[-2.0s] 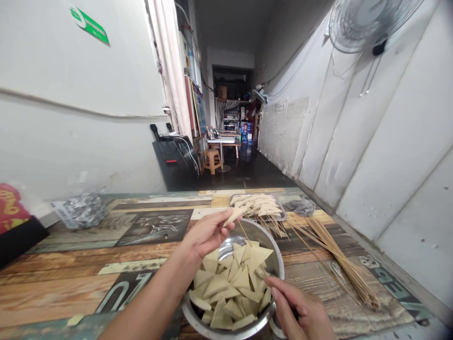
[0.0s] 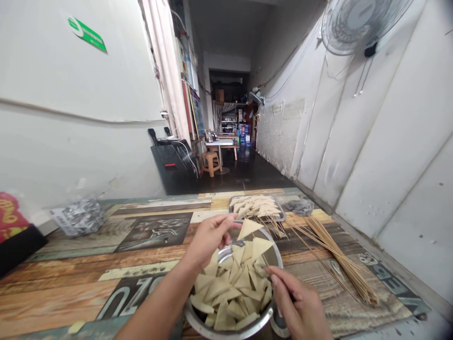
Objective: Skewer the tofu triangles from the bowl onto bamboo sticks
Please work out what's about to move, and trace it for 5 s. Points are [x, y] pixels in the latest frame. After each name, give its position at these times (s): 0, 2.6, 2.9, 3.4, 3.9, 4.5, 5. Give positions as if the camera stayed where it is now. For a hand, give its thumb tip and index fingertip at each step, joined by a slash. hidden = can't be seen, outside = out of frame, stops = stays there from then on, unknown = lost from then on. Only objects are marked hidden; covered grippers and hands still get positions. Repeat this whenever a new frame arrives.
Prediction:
bamboo skewer: [258, 246] [270, 250] [278, 253] [273, 259] [265, 256] [258, 244] [256, 248]
tofu triangle: [259, 246] [274, 252] [281, 255] [277, 261] [268, 257] stops
tofu triangle: [248, 228] [262, 230] [268, 232] [264, 239] [257, 235] stops
tofu triangle: hidden hidden hidden [241, 237] [240, 226] [248, 213] [246, 215]
left hand: [236, 219]/[240, 218] [236, 248]/[244, 238] [241, 268]/[250, 255] [244, 240]/[245, 235] [247, 230]/[247, 219] [251, 225]/[258, 227] [257, 231]/[258, 231]
right hand: [274, 279]/[266, 269] [289, 290]/[279, 283] [296, 294]/[285, 285] [297, 297]/[284, 289] [285, 291]/[274, 287] [268, 265]/[258, 262] [265, 267]/[254, 264]

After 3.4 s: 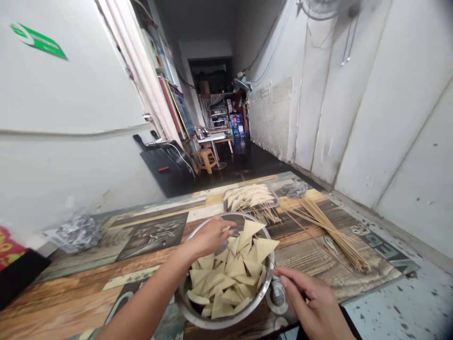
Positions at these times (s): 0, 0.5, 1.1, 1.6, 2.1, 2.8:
bamboo skewer: [260, 246] [253, 244] [244, 234] [242, 239] [239, 240] [240, 243]
tofu triangle: [264, 247] [256, 245] [252, 244] [253, 246] stops
tofu triangle: [251, 229] [244, 226] [242, 226] [242, 229] [243, 241] [241, 238]
tofu triangle: [232, 230] [227, 220] [230, 206] [229, 208] [227, 216] [230, 220]
left hand: [234, 232]/[237, 227] [233, 223]/[235, 212] [233, 217]/[241, 219] [240, 223]/[242, 222] [222, 207]/[228, 208] [229, 210]/[235, 210]
right hand: [283, 279]/[273, 273] [273, 275]/[263, 273] [253, 253]/[246, 252] [250, 256]/[241, 254] [252, 260]/[248, 270] [253, 261]/[243, 261]

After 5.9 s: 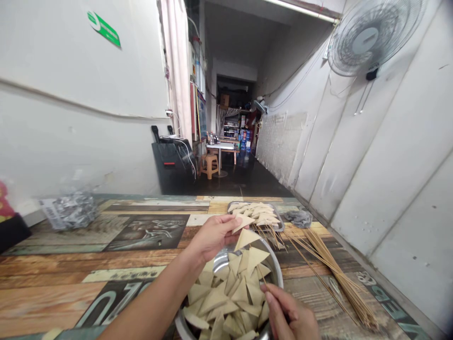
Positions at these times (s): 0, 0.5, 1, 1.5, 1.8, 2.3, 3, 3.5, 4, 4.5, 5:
bamboo skewer: [254, 256] [259, 247] [255, 250] [276, 214] [267, 217] hidden hidden hidden hidden hidden hidden
tofu triangle: [256, 257] [260, 248] [255, 248] [274, 213] [267, 215] hidden hidden hidden hidden hidden hidden
tofu triangle: [246, 238] [253, 229] [251, 229] [270, 205] [263, 208] hidden hidden hidden hidden hidden hidden
tofu triangle: [242, 221] [248, 214] [245, 213] [266, 198] [259, 203] hidden hidden hidden hidden hidden hidden
bamboo skewer: hidden hidden hidden hidden hidden hidden hidden [294, 226] [301, 254] [282, 284] [266, 266]
tofu triangle: hidden hidden hidden hidden hidden hidden hidden hidden [240, 254] [244, 256] [248, 224]
left hand: [243, 220]/[247, 222] [250, 224]/[253, 226] [252, 228]/[254, 233] [250, 226]/[249, 223] [254, 238]/[252, 230] [258, 259]/[259, 262] [263, 273]/[256, 284] [257, 270]/[255, 272] [243, 261]/[237, 256] [247, 262]/[242, 259] [249, 226]/[251, 217]
right hand: [267, 297]/[258, 290] [271, 289]/[262, 281] [266, 287]/[256, 279] [280, 230]/[279, 232] [271, 223]/[273, 219] unknown

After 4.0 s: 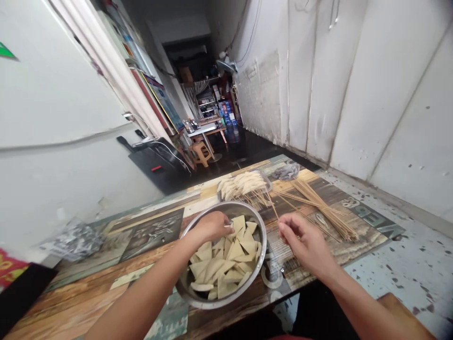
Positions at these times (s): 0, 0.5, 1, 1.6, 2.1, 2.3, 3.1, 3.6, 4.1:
bamboo skewer: [273, 207] [262, 237] [237, 230] [230, 223] [231, 222] stops
tofu triangle: [230, 225] [233, 225] [212, 201] [211, 198] [212, 199] [214, 199] [217, 203] [220, 205] [210, 199]
left hand: [233, 229]/[230, 226] [235, 229]/[233, 227] [210, 202]/[216, 192] [210, 197]/[216, 196] [211, 198]/[217, 197] [213, 198]/[218, 197] [218, 201]/[225, 203] [221, 204]/[229, 206] [208, 199]/[216, 200]
right hand: [281, 225]/[279, 230] [279, 255]/[272, 259] [261, 261]/[250, 255] [250, 254]/[239, 245] [250, 251]/[240, 244] [249, 250]/[240, 243] [247, 246]/[239, 238] [243, 241]/[236, 234] [249, 250]/[241, 243]

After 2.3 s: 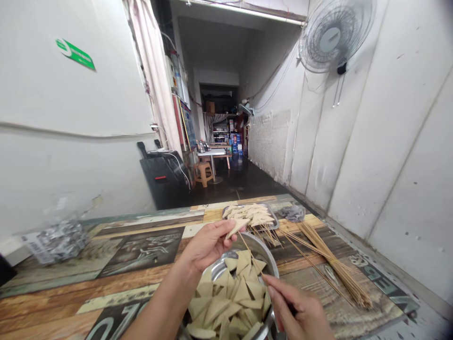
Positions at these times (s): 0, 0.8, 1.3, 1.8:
tofu triangle: [238, 226] [242, 231] [245, 234] [234, 225]
left hand: [237, 224]/[241, 224] [244, 229]/[249, 232] [248, 233]/[252, 237] [234, 225]/[238, 227]
right hand: [270, 291]/[257, 281] [267, 286]/[255, 276] [263, 279]/[253, 270] [269, 291]/[258, 281]

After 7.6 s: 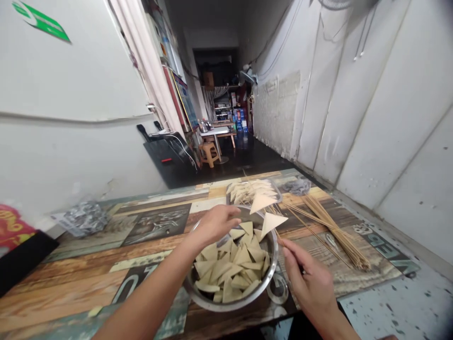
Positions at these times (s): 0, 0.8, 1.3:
bamboo skewer: [273, 225] [291, 236] [289, 236]
tofu triangle: [271, 222] [287, 228] [287, 231]
tofu triangle: [260, 201] [276, 207] [276, 209]
left hand: [242, 221]/[242, 214] [245, 229]/[239, 220] [250, 228]/[246, 225]
right hand: [286, 254]/[279, 242] [304, 262]/[295, 250] [305, 265]/[296, 252]

